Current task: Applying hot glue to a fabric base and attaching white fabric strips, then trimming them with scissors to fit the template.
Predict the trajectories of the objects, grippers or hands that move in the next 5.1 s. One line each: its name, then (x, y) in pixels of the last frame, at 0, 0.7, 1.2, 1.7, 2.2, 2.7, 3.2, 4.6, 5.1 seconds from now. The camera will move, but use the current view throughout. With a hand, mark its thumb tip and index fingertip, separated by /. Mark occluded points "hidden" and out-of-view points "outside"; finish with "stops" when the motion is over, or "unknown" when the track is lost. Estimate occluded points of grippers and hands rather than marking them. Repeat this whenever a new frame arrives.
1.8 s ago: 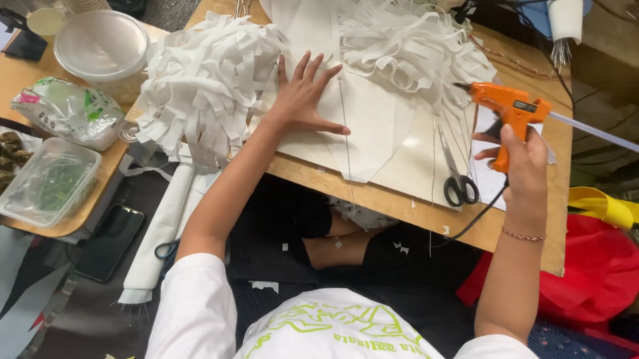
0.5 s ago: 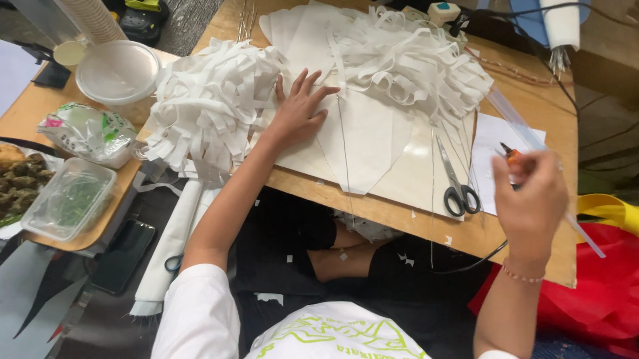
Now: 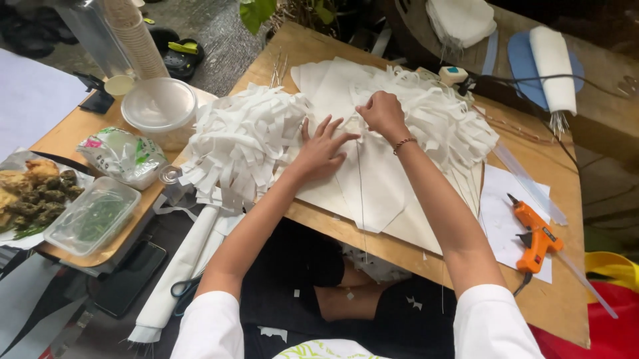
white fabric strip: (357, 102) (366, 98) (386, 132) (379, 169) (363, 183) stops
left hand: (343, 157)/(358, 139) (341, 154)/(357, 135) (342, 152)/(358, 141) (343, 152)/(358, 143) (359, 157)/(357, 146) (364, 179)/(356, 145) (361, 190)/(356, 141) stops
right hand: (361, 111)/(367, 115) (372, 111)/(379, 99) (386, 140)/(400, 120) (388, 176)/(391, 177) (367, 214)/(369, 214) (363, 220)/(365, 221) (364, 223)/(363, 221) (366, 231)/(365, 224) (368, 235)/(363, 226)

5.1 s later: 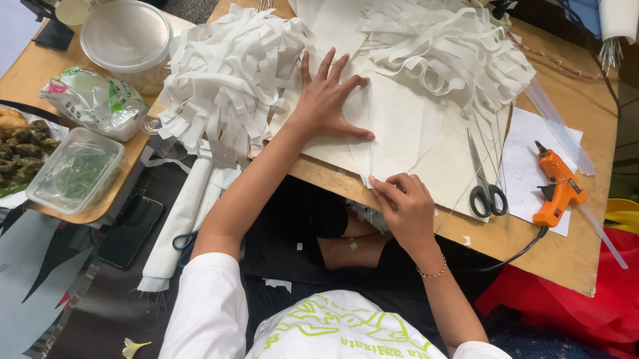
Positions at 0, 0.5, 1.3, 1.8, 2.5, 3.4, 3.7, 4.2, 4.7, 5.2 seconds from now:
left hand: (371, 142)/(364, 82) (370, 144)/(364, 82) (369, 139)/(364, 83) (366, 142)/(363, 79) (359, 105)/(362, 83) (365, 116)/(358, 84) (366, 126)/(357, 82) (368, 130)/(358, 84) (365, 140)/(359, 83) (364, 145)/(357, 82)
right hand: (377, 190)/(371, 180) (379, 190)/(373, 182) (381, 96)/(365, 89) (376, 105)/(369, 90) (379, 127)/(370, 111) (379, 154)/(367, 141) (376, 166)/(369, 156) (369, 168)/(375, 172) (374, 175)/(373, 163) (376, 175)/(372, 164)

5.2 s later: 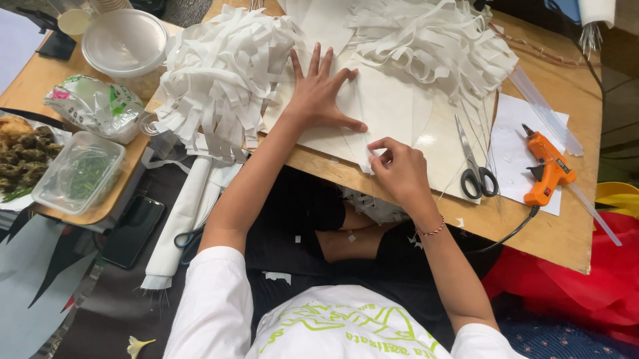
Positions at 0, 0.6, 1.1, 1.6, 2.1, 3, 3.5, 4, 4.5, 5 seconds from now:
white fabric strip: (362, 119) (364, 124) (364, 125) (361, 113) (359, 105) (359, 105) (357, 110) (354, 112) (356, 110) (357, 105)
left hand: (362, 134)/(352, 73) (371, 144)/(360, 82) (372, 147)/(362, 85) (365, 135)/(360, 72) (364, 131)/(358, 70) (362, 120)/(358, 73) (359, 128)/(356, 73) (357, 134)/(356, 73) (356, 135)/(356, 71) (364, 117)/(357, 71)
right hand: (374, 161)/(371, 151) (370, 174)/(372, 159) (366, 188)/(374, 168) (368, 170)/(365, 149) (373, 126)/(356, 113) (344, 145)/(370, 143) (370, 152)/(362, 139) (361, 158)/(356, 149) (364, 163)/(360, 158) (361, 161)/(359, 155)

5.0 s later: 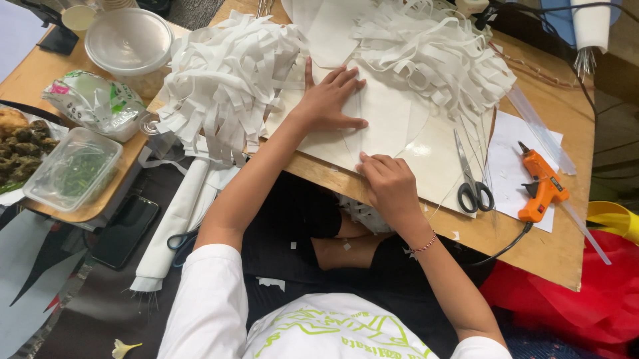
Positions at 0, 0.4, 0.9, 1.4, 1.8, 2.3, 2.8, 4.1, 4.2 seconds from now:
white fabric strip: (360, 114) (361, 117) (364, 114) (363, 115) (364, 114) (363, 115) (365, 113) (364, 100) (364, 101)
left hand: (366, 126)/(361, 80) (365, 137)/(359, 81) (359, 144)/(359, 134) (362, 158)/(358, 142) (364, 163)/(358, 141) (364, 164)/(358, 143) (348, 148)/(361, 136) (367, 163)/(363, 116) (368, 162)/(363, 118)
right hand: (364, 168)/(362, 162) (368, 170)/(362, 159) (368, 168)/(365, 155) (406, 152)/(406, 137) (386, 161)/(386, 147) (386, 160)/(387, 147) (364, 169)/(364, 161) (369, 77)/(369, 75) (368, 79)/(368, 77)

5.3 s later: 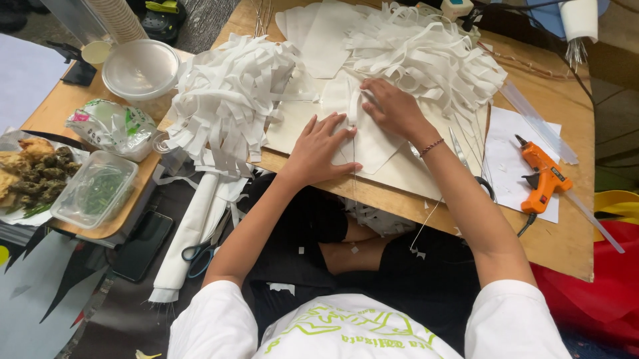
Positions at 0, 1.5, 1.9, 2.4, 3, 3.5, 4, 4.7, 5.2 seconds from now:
orange hot glue gun: (544, 173) (553, 173) (611, 169) (520, 109) (443, 113) (438, 117) (439, 116) (432, 123) (429, 123)
white fabric strip: (352, 108) (351, 112) (351, 112) (351, 112) (341, 101) (341, 110) (344, 96) (348, 94) (351, 96)
left hand: (360, 168)/(354, 132) (356, 159)/(350, 142) (353, 159)/(347, 150) (355, 167)/(347, 145) (352, 170)/(348, 119) (357, 171)/(331, 94) (351, 125)/(352, 108) (349, 120)/(347, 117) (354, 147)/(353, 118)
right hand: (366, 104)/(363, 89) (555, 191)/(548, 202) (603, 194)/(592, 191) (511, 143)/(523, 116) (445, 138)/(453, 114) (438, 144)/(445, 121) (437, 144)/(445, 121) (433, 150)/(438, 128) (429, 150)/(435, 125)

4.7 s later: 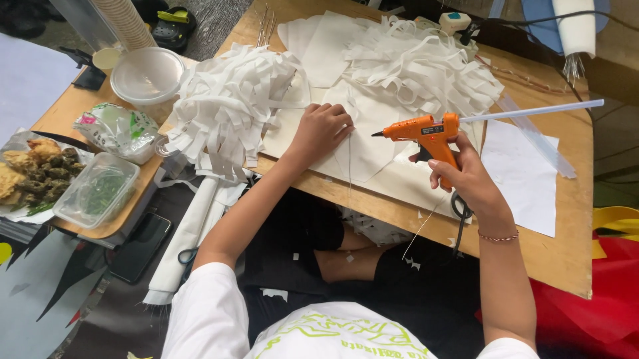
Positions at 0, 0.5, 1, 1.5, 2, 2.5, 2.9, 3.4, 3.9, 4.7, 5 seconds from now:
orange hot glue gun: (429, 135) (428, 134) (413, 127) (396, 123) (392, 122) (388, 123) (387, 122) (389, 122) (392, 126) (390, 131) (383, 133)
left hand: (350, 129)/(348, 126) (354, 156)/(354, 127) (355, 164)/(354, 127) stops
right hand: (431, 161)/(437, 139) (427, 161)/(434, 136) (411, 146)/(421, 131) (393, 140)/(406, 126) (390, 141)/(402, 125) (386, 142)/(399, 127) (387, 142)/(400, 127) (388, 142)/(402, 127) (390, 145)/(405, 132) (390, 151)/(405, 136) (384, 154)/(398, 138)

